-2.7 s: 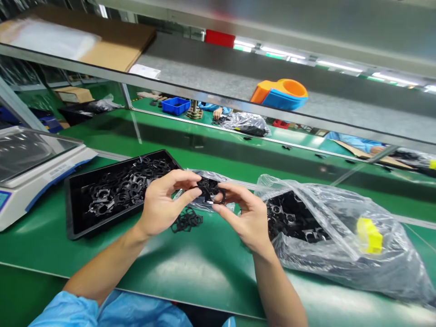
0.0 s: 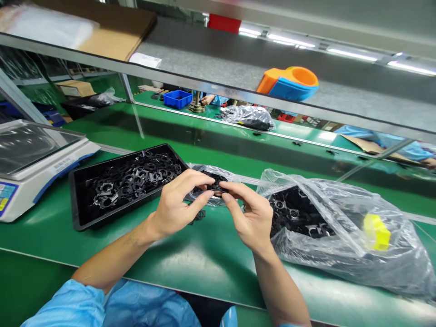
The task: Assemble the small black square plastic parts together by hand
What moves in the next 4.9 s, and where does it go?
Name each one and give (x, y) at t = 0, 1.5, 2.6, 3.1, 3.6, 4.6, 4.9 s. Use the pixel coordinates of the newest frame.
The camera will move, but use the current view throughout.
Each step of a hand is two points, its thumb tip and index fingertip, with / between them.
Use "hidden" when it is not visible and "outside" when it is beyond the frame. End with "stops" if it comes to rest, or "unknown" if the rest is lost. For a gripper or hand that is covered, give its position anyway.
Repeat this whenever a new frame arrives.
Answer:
small black square plastic frame: (217, 189) (216, 191) (215, 190) (213, 192) (215, 193) (218, 197) (215, 198)
left hand: (212, 190)/(215, 183) (210, 191)/(211, 190) (210, 191)/(211, 189) (210, 192)/(211, 190) (208, 191)/(209, 191) (210, 196)/(212, 195) (212, 199)/(214, 193)
right hand: (224, 191)/(216, 182) (221, 193)/(212, 186) (220, 192)/(212, 185) (216, 192)/(209, 185) (216, 195)/(211, 191) (219, 197)/(214, 194) (219, 198)/(213, 196)

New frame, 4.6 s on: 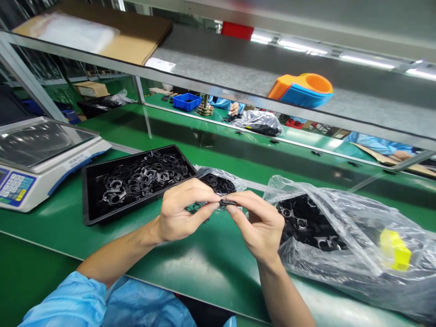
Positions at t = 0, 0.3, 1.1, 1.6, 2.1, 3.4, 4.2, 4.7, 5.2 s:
small black square plastic frame: (227, 203) (224, 203) (227, 194) (226, 203) (223, 202) (225, 201) (225, 202) (226, 201) (223, 211)
left hand: (218, 201)/(221, 200) (221, 204)/(223, 198) (215, 194)/(223, 193) (217, 202)/(224, 200) (219, 199)/(221, 197) (221, 201)/(217, 203) (220, 202)/(216, 204) (222, 202)/(219, 202) (219, 215)/(218, 213)
right hand: (228, 203)/(223, 199) (228, 204)/(222, 201) (231, 197)/(228, 185) (232, 200)/(222, 195) (225, 202)/(221, 198) (228, 201)/(220, 209) (228, 202)/(224, 205) (229, 199)/(224, 206) (228, 204)/(222, 216)

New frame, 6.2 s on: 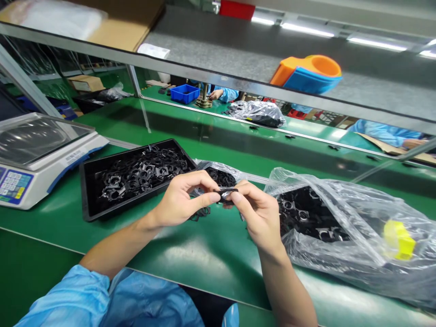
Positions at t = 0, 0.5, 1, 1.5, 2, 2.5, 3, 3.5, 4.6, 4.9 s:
small black square plastic frame: (227, 195) (225, 198) (224, 190) (218, 189) (219, 190) (220, 191) (218, 192) (217, 192) (222, 193) (224, 193)
left hand: (222, 195)/(219, 195) (225, 196)/(224, 192) (222, 192)/(222, 183) (220, 189)/(218, 186) (219, 190)/(220, 183) (219, 191)/(225, 179) (220, 191)/(222, 181) (220, 193)/(223, 183) (219, 192)/(218, 191) (221, 194)/(220, 191)
right hand: (231, 190)/(228, 202) (226, 191)/(228, 206) (224, 192)/(226, 200) (216, 196)/(218, 201) (219, 194)/(223, 203) (223, 192)/(225, 199) (222, 192)/(223, 200) (221, 193)/(222, 202) (226, 193)/(222, 194) (228, 193)/(226, 195)

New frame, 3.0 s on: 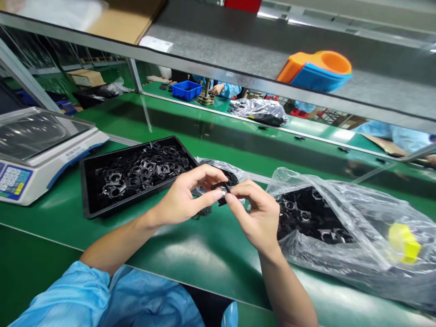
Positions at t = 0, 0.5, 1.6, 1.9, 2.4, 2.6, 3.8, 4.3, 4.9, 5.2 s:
small black square plastic frame: (222, 193) (221, 192) (226, 193) (228, 194) (227, 193) (228, 193) (224, 200) (227, 203) (226, 200) (228, 191)
left hand: (225, 192)/(227, 182) (224, 193)/(227, 183) (224, 192)/(222, 192) (226, 195)/(225, 192) (220, 190)/(223, 188) (219, 188)/(223, 189) (228, 206)/(227, 198) (226, 205)/(223, 201) (228, 207)/(220, 199) (221, 189)/(221, 188)
right hand: (226, 193)/(228, 201) (225, 193)/(227, 203) (230, 194)/(227, 194) (233, 194)/(231, 196) (231, 196)/(230, 194) (233, 195)/(233, 194) (225, 196)/(221, 197) (224, 197)/(222, 201) (226, 195)/(224, 199) (234, 191)/(236, 191)

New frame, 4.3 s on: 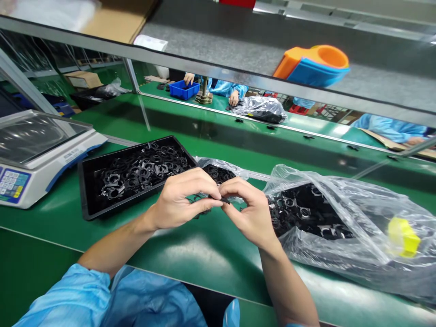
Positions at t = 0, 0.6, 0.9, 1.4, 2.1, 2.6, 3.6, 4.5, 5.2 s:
small black square plastic frame: (224, 201) (223, 198) (225, 189) (223, 192) (218, 195) (218, 195) (228, 187) (224, 193) (206, 216)
left hand: (224, 202)/(220, 199) (225, 205)/(216, 197) (218, 187)/(218, 186) (216, 188)/(223, 190) (217, 192)/(223, 195) (218, 194)/(222, 197) (219, 187)/(221, 187) (215, 192)/(218, 190) (198, 222)/(200, 215)
right hand: (221, 195)/(219, 199) (223, 193)/(221, 197) (232, 189)/(233, 189) (227, 193)/(226, 194) (222, 195)/(217, 194) (221, 194)/(216, 193) (232, 185)/(234, 184) (227, 193)/(224, 193) (213, 213)/(206, 215)

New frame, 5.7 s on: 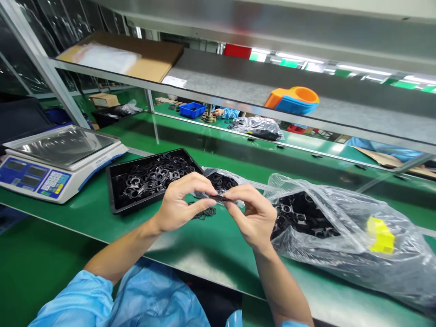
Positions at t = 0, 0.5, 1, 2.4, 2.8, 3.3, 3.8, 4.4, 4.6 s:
small black square plastic frame: (219, 198) (245, 192) (238, 187) stops
left hand: (217, 201)/(216, 196) (241, 191)/(236, 190) (236, 183)/(232, 185) (237, 186)/(234, 187) (235, 191)/(233, 190) stops
right hand: (224, 198)/(223, 199) (246, 188)/(248, 194) (240, 184)/(242, 193) (241, 184)/(241, 195) (241, 184)/(240, 195) (242, 183)/(242, 195) (240, 185)/(241, 195) (240, 185)/(237, 198) (240, 186)/(237, 198)

